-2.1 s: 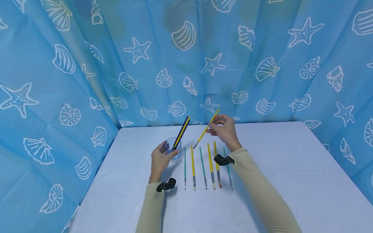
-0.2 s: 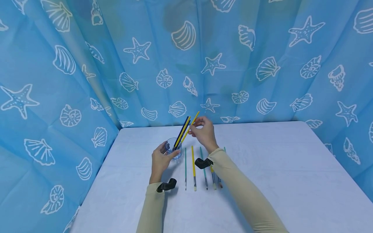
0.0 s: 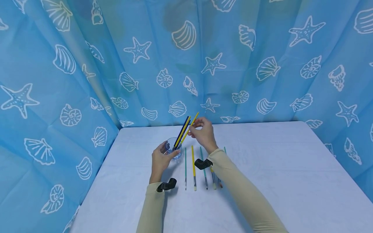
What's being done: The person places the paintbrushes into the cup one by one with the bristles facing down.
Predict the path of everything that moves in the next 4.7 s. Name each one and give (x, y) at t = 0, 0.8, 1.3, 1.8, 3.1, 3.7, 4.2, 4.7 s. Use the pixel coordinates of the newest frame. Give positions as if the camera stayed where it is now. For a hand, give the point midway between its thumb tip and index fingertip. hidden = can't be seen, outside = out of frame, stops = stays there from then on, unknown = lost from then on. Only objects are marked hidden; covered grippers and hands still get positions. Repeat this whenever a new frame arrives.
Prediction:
thin green paintbrush: (225, 150) (225, 150) (225, 150) (225, 150) (225, 150) (233, 168) (236, 168) (234, 160)
right hand: (194, 124) (198, 125) (208, 127) (222, 131) (228, 155) (230, 160) (232, 157) (232, 148)

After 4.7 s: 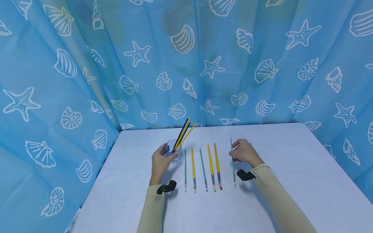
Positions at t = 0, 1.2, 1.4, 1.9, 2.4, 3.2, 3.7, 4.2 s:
thin green paintbrush: (233, 162) (216, 140) (214, 137) (205, 132) (196, 130) (190, 132) (185, 136) (185, 137)
right hand: (232, 150) (224, 131) (221, 129) (213, 124) (205, 122) (195, 126) (192, 129) (200, 127)

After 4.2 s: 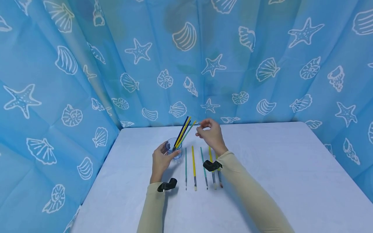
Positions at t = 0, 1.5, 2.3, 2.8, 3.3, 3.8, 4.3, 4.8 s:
yellow paintbrush with orange bristles: (219, 172) (219, 172) (222, 165) (223, 163) (224, 157) (222, 147) (218, 137) (212, 128)
right hand: (201, 126) (220, 149) (220, 160) (222, 155) (226, 148) (227, 140) (223, 131) (216, 124)

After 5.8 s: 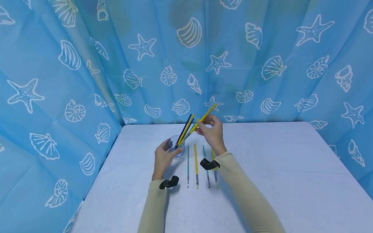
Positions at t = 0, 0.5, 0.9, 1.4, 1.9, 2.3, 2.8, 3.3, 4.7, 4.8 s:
yellow paintbrush with orange bristles: (199, 123) (193, 126) (190, 129) (188, 134) stops
right hand: (202, 120) (197, 124) (195, 126) (197, 125) (209, 126) (220, 130) (223, 137) (219, 146) (216, 160) (216, 159)

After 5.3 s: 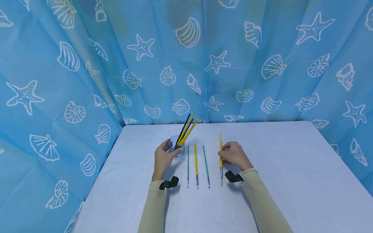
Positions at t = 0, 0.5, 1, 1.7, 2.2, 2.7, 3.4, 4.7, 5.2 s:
yellow paintbrush with pale bristles: (221, 159) (224, 151) (223, 144) (213, 135) (204, 130) (196, 127) (191, 129) (189, 134) (189, 134)
right hand: (222, 151) (227, 144) (226, 139) (216, 132) (207, 127) (199, 125) (193, 128) (212, 140) (212, 148)

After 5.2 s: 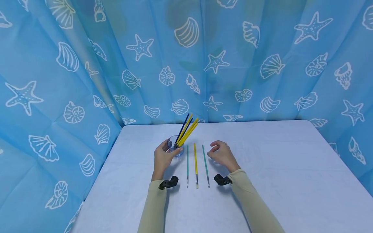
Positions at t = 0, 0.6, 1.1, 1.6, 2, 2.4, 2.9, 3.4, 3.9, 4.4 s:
green paintbrush with dark bristles: (206, 166) (206, 166) (206, 167) (208, 167) (209, 162) (212, 156) (212, 148) (207, 141) (198, 137) (193, 131)
right hand: (211, 148) (206, 155) (206, 159) (206, 162) (209, 157) (213, 150) (215, 143) (211, 138) (204, 133) (196, 128)

